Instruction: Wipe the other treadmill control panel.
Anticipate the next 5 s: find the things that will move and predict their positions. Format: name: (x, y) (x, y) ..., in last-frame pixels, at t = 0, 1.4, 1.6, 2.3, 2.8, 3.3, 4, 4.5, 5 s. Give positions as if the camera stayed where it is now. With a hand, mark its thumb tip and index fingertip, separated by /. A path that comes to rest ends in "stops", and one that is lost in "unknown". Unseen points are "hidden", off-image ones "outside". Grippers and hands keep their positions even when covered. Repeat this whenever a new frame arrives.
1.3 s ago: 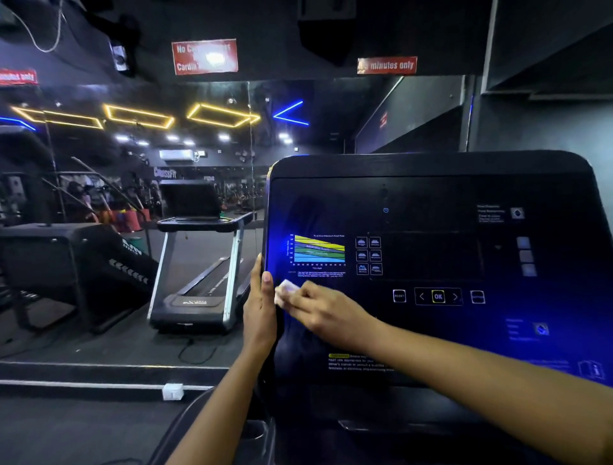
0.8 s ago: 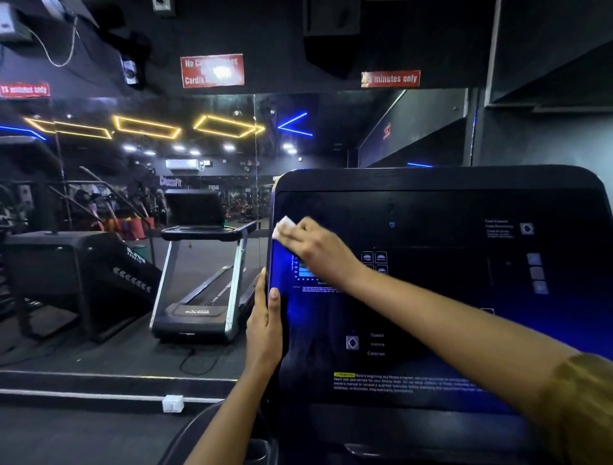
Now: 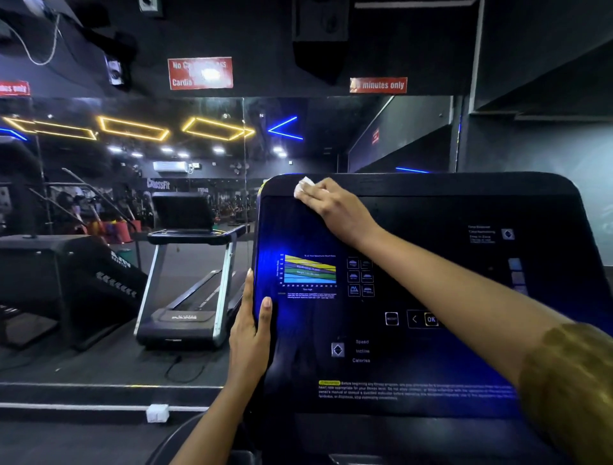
small white wipe: (304, 186) (311, 190) (309, 195) (345, 176) (461, 174) (354, 293) (356, 280) (364, 292) (340, 289)
left hand: (266, 300)/(249, 268) (317, 288)/(304, 256) (316, 285)/(303, 254) (317, 286)/(303, 256) (318, 286)/(304, 255) (318, 286)/(304, 256) (316, 286)/(304, 256) (317, 286)/(304, 255) (305, 334)/(293, 297)
right hand: (316, 201)/(301, 194) (329, 209)/(310, 199) (324, 220)/(306, 207) (365, 194)/(352, 165) (476, 196)/(460, 169) (380, 292)/(356, 283) (383, 283)/(359, 279) (399, 312)/(366, 299) (373, 308)/(343, 291)

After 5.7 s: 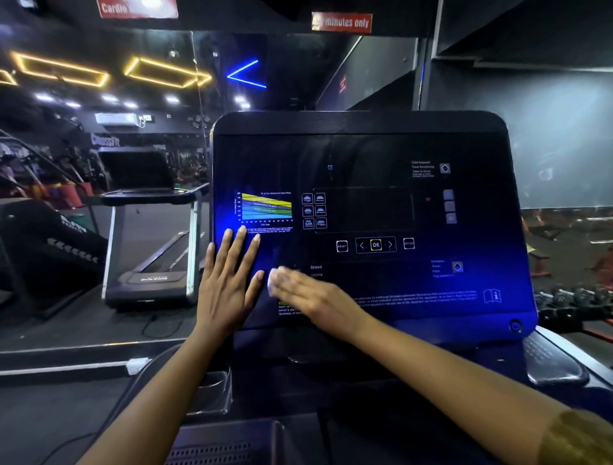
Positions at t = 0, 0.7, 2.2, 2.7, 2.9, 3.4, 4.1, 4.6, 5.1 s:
small white wipe: (274, 282) (399, 338) (452, 336) (402, 203) (368, 237) (370, 186) (378, 179) (368, 253) (362, 152)
left hand: (260, 264)/(251, 234) (317, 284)/(307, 252) (349, 278)/(331, 244) (347, 279)/(322, 249) (349, 278)/(323, 249) (348, 278)/(325, 249) (347, 281)/(324, 252) (352, 254)/(336, 225) (349, 234)/(336, 203)
right hand: (294, 295)/(274, 288) (415, 349)/(395, 335) (476, 351)/(455, 340) (427, 215)/(405, 199) (389, 246)/(370, 234) (387, 200)/(367, 192) (403, 186)/(379, 180) (388, 247)/(367, 240) (380, 170)/(361, 154)

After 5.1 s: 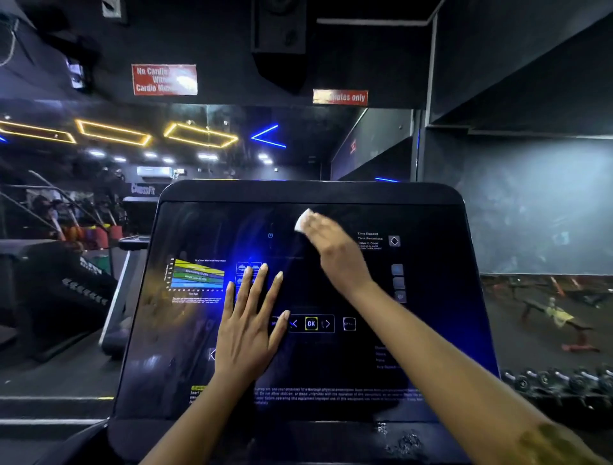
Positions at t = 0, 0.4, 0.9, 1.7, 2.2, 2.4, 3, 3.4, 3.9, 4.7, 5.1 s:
small white wipe: (304, 221) (296, 216) (330, 306) (329, 340) (370, 270) (384, 323) (390, 198) (361, 200) (450, 241) (429, 228) (424, 256)
left hand: (284, 308)/(275, 272) (283, 309)/(276, 273) (284, 308)/(275, 273) (285, 305)/(277, 273) (324, 295)/(317, 265) stops
right hand: (321, 240)/(305, 222) (316, 222)/(301, 217) (353, 329)/(331, 313) (356, 329)/(335, 318) (393, 291)/(371, 271) (405, 327)/(386, 315) (415, 213)/(393, 200) (382, 215)/(363, 203) (484, 270)/(453, 248) (450, 254)/(429, 236) (452, 262)/(429, 245)

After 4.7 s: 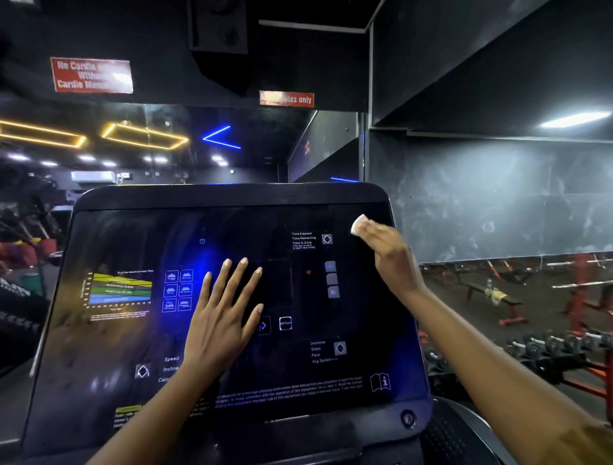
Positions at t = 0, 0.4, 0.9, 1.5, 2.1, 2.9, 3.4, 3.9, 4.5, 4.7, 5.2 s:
small white wipe: (358, 225) (354, 252) (314, 306) (290, 263) (324, 247) (365, 291) (386, 324) (408, 379) (303, 387) (379, 331) (326, 361)
left hand: (261, 298)/(254, 269) (260, 299)/(254, 269) (260, 299)/(254, 270) (260, 299)/(254, 268) (258, 299)/(252, 270) (252, 362)/(250, 325) (251, 363)/(249, 324) (249, 365)/(250, 323) (218, 387)/(222, 343) (216, 391)/(219, 343) (215, 392)/(219, 343)
right hand: (377, 248)/(359, 233) (377, 256)/(357, 241) (337, 320)/(314, 302) (311, 278)/(291, 263) (340, 269)/(323, 251) (387, 310)/(367, 293) (411, 341)/(392, 321) (419, 418)/(409, 382) (319, 416)/(309, 383) (386, 357)/(381, 327) (350, 378)/(341, 351)

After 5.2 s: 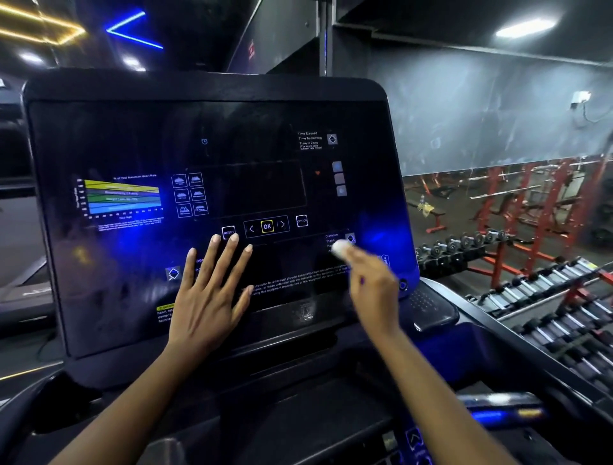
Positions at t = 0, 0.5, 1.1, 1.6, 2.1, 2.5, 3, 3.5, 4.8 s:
small white wipe: (341, 248) (294, 289) (331, 289) (366, 293) (358, 275) (270, 313) (269, 156) (231, 295) (172, 167)
left hand: (248, 283)/(242, 243) (250, 284)/(242, 244) (249, 285)/(243, 244) (250, 284)/(243, 243) (250, 284)/(244, 244) (251, 284)/(245, 243) (172, 277)/(154, 240) (170, 278)/(153, 242) (163, 276)/(148, 241)
right hand: (364, 259)/(354, 239) (311, 316)/(296, 292) (348, 309)/(331, 289) (372, 316)/(364, 298) (368, 298)/(353, 278) (274, 336)/(260, 315) (286, 189)/(265, 161) (256, 299)/(230, 293) (212, 200)/(174, 180)

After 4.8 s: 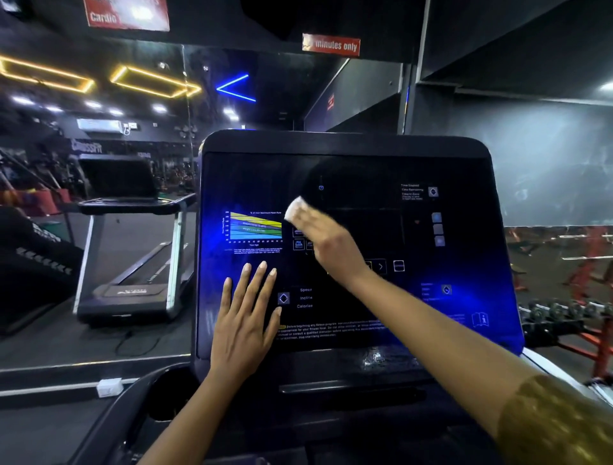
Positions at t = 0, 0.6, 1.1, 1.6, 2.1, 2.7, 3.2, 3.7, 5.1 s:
small white wipe: (294, 208) (272, 212) (222, 302) (219, 334) (240, 327) (296, 382) (426, 369) (377, 374) outside
left hand: (277, 301)/(267, 268) (214, 305)/(191, 274) (205, 305)/(191, 275) (200, 303)/(189, 277) (208, 307)/(191, 276) (297, 388)/(291, 345) (320, 413)/(318, 370) (323, 415)/(319, 370) outside
right hand: (322, 239)/(293, 219) (293, 230)/(270, 217) (242, 307)/(222, 300) (240, 351)/(219, 343) (263, 341)/(238, 328) (316, 397)/(295, 382) (455, 381)/(431, 366) (397, 398)/(372, 380) outside

